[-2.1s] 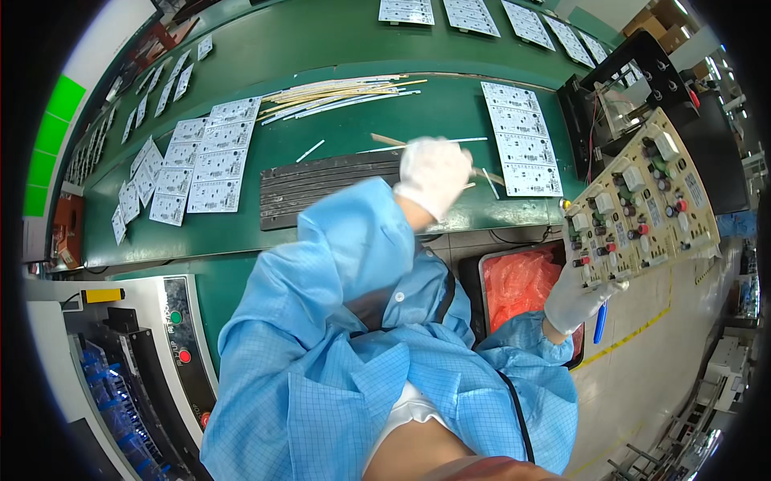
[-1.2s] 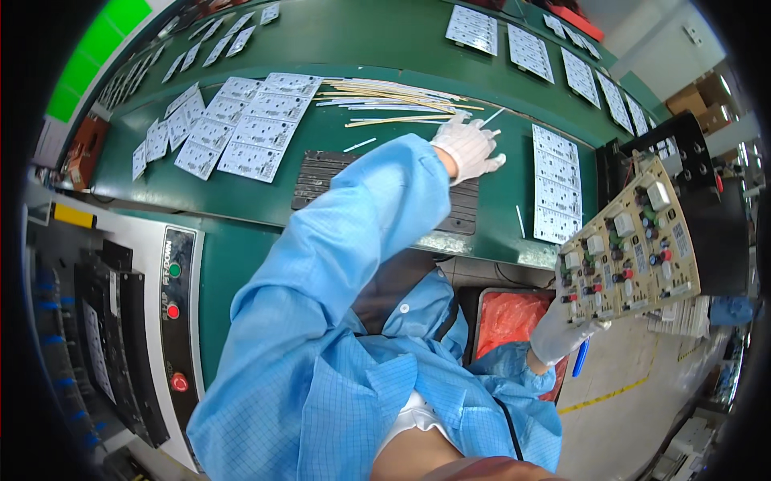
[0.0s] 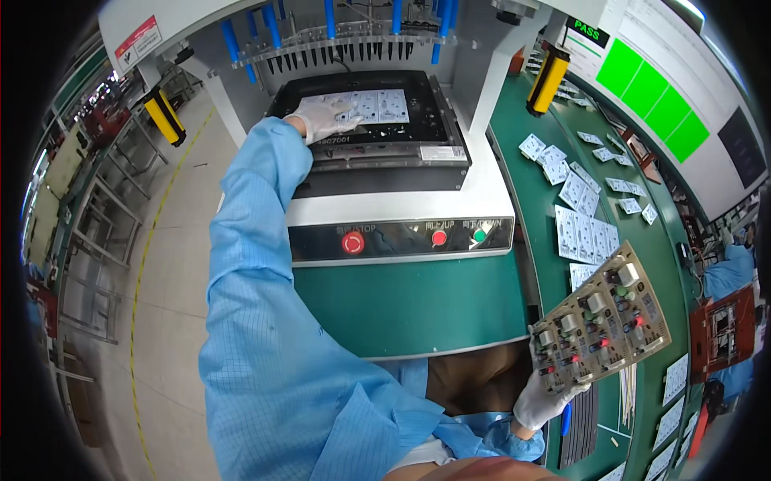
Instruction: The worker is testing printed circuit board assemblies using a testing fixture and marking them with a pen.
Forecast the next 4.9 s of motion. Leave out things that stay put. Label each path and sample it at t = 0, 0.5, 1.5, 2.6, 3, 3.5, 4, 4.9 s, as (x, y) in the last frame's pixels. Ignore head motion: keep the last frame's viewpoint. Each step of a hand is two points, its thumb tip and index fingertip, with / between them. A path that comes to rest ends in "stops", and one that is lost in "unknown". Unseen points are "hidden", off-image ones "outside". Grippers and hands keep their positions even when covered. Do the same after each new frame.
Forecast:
blue pen: (566, 418) (588, 346) (360, 134) (419, 299) (360, 349) (615, 401) (615, 425) (650, 424)
four-board circuit panel: (599, 325) (578, 210) (338, 110) (353, 105) (353, 105) hidden hidden hidden
four-board circuit panel: (359, 108) (363, 134) (353, 297) (353, 297) (367, 285) (634, 325) (657, 354) (655, 354)
left hand: (355, 127)/(353, 107) (323, 146)/(334, 118) (256, 223)/(257, 209) (248, 242)/(246, 217) (259, 265)/(251, 229) (610, 319)/(611, 274) (665, 276)/(671, 308) (668, 283)/(665, 311)
right hand: (586, 389)/(592, 357) (590, 293)/(586, 283) (341, 117)/(348, 111) (419, 265)/(431, 258) (358, 308)/(364, 295) (634, 377)/(633, 335) (636, 417)/(628, 418) (664, 413)/(661, 411)

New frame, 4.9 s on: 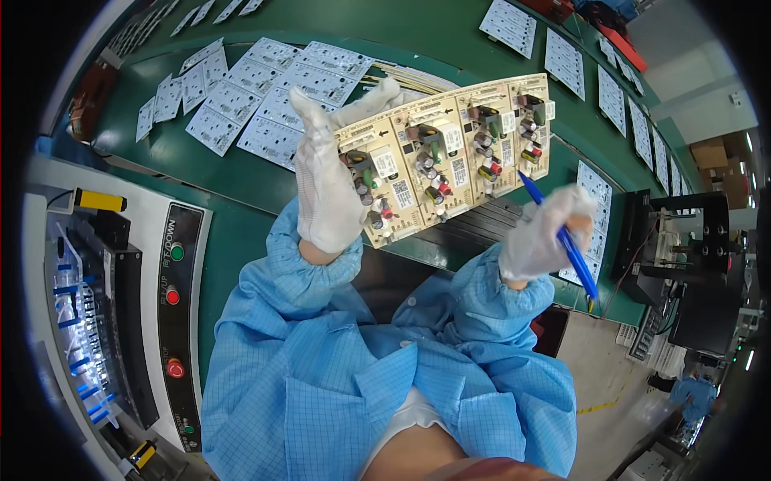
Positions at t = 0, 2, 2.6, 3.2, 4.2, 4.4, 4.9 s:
blue pen: (559, 236) (531, 208) (493, 219) (545, 172) outside outside (531, 171)
four-board circuit panel: (446, 156) (495, 111) (448, 182) hidden hidden hidden hidden
pair of small circuit boards: hidden hidden hidden (374, 112) outside outside outside
pair of small circuit boards: hidden hidden hidden (499, 181) outside outside outside
left hand: (290, 109)/(385, 93) (406, 142)/(381, 98) (416, 184)/(406, 167) (373, 73)/(405, 59) (320, 13)/outside (317, 11)/outside outside
right hand: (568, 199)/(560, 196) (527, 157)/(522, 158) (482, 197)/(496, 189) (525, 146)/(528, 145) outside outside (530, 149)/(532, 143)

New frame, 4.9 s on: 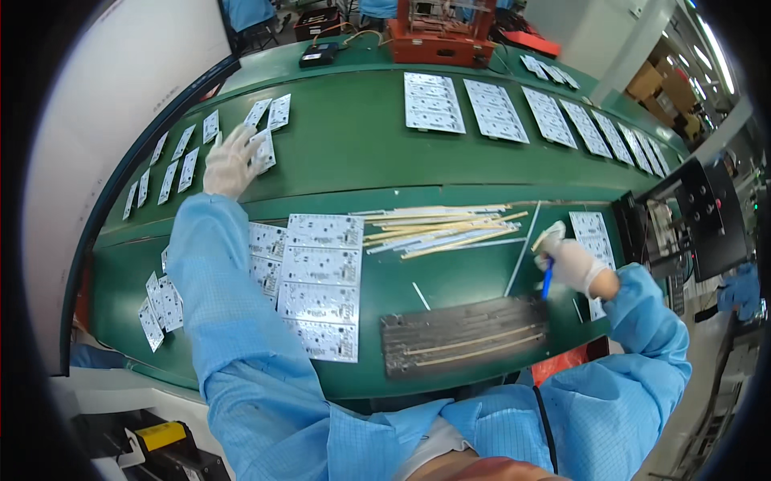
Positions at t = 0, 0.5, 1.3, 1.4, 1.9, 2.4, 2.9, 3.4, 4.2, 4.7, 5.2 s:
blue pen: (548, 277) (496, 185) (441, 143) (435, 147) (553, 152) (680, 367) (631, 391) (560, 413) outside outside outside
four-board circuit panel: (434, 102) (434, 102) (400, 120) (398, 123) (462, 78) (702, 275) (652, 305) (516, 350) (246, 463) outside outside
thin board edge strips: (473, 345) (473, 345) (473, 345) (473, 345) (516, 345) (510, 324) hidden hidden hidden hidden hidden
pair of small circuit boards: (251, 152) (240, 183) stops
left hand: (262, 153)/(259, 135) (479, 405)/(477, 371) (540, 363)/(534, 343) (540, 362)/(536, 344) (553, 356)/(547, 327) (561, 321)/(556, 313) (511, 282)/(514, 249) outside unknown
right hand: (540, 256)/(539, 248) (472, 180)/(482, 172) (426, 144)/(430, 121) (423, 145)/(426, 121) (527, 141)/(533, 124) (689, 335)/(688, 319) (655, 359)/(647, 324) (567, 396)/(536, 353) outside outside outside

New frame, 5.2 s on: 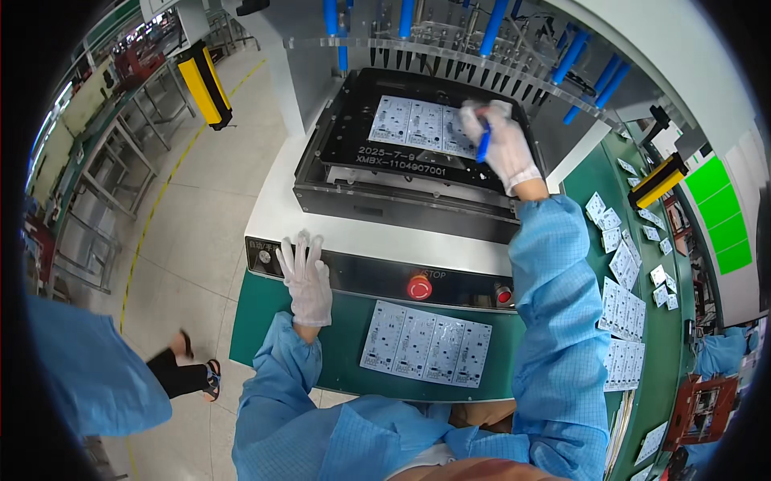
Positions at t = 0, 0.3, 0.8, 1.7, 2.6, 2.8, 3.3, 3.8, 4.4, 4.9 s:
blue pen: (483, 143) (445, 147) (557, 320) (570, 383) outside (620, 478) outside outside outside outside
four-board circuit panel: (426, 344) (426, 344) (426, 344) (556, 300) (634, 450) (636, 451) (634, 449) (634, 441) (597, 448) (597, 440)
four-board circuit panel: (428, 126) (436, 128) (456, 114) (456, 114) hidden hidden hidden hidden hidden hidden
left hand: (320, 260)/(316, 235) (322, 257)/(318, 232) (311, 259)/(308, 240) (501, 302)/(497, 268) (671, 407)/(664, 417) (671, 409)/(664, 418) (675, 403)/(665, 416) (674, 399)/(663, 409) (637, 411)/(655, 403) (641, 406)/(630, 406)
right hand: (461, 118)/(475, 119) (430, 135)/(447, 139) (557, 290)/(554, 284) (582, 358)/(581, 343) outside outside/(624, 479) outside outside outside/(612, 480) (633, 466)/(629, 462)

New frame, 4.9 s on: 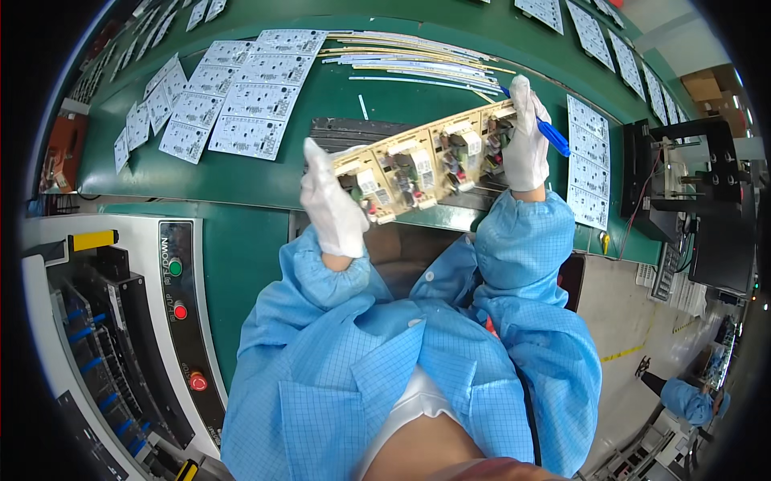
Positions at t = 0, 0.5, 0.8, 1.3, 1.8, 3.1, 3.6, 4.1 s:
blue pen: (542, 126) (543, 181) (474, 161) (470, 198) (446, 212) (522, 102) outside outside
four-board circuit panel: (424, 162) (483, 66) (415, 146) (423, 168) (396, 169) hidden hidden hidden
pair of small circuit boards: hidden hidden hidden hidden hidden (497, 141) outside outside
left hand: (316, 149)/(340, 139) (345, 108)/(365, 95) (389, 113)/(397, 77) (394, 169)/(372, 166) (370, 170)/(347, 157) (249, 1)/outside (247, 17)/(250, 1) (250, 23)/(253, 7)
right hand: (519, 92)/(508, 89) (535, 111)/(519, 109) (456, 149)/(467, 134) (457, 174)/(473, 154) (451, 184)/(457, 177) (480, 62)/(495, 56) outside outside

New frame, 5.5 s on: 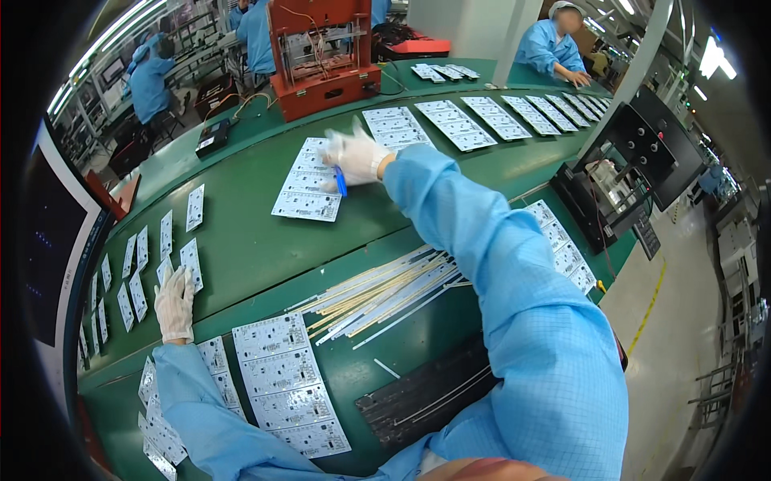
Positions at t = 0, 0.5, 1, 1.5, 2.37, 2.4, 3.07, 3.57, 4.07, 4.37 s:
blue pen: (341, 180) (349, 214) (340, 238) (541, 234) (660, 364) (660, 363) (615, 353) (558, 362) outside outside
four-board circuit panel: (310, 180) (312, 201) (314, 213) (427, 214) (670, 293) (671, 292) (583, 281) (504, 360) outside outside
thin board edge strips: (446, 394) (446, 394) (446, 394) (446, 394) (482, 366) (483, 368) hidden hidden hidden hidden
pair of small circuit boards: (179, 267) (173, 273) (188, 302) stops
left hand: (189, 281)/(185, 271) (169, 275)/(162, 263) (445, 475)/(439, 454) (493, 407)/(470, 385) (550, 360)/(541, 360) (548, 359)/(540, 361) (484, 407)/(469, 400) unknown
right hand: (323, 185)/(333, 163) (337, 221)/(332, 187) (327, 240)/(330, 210) (508, 253)/(489, 226) (664, 345)/(669, 321) (667, 346)/(669, 320) (617, 331)/(599, 310) (552, 360)/(559, 342) outside outside

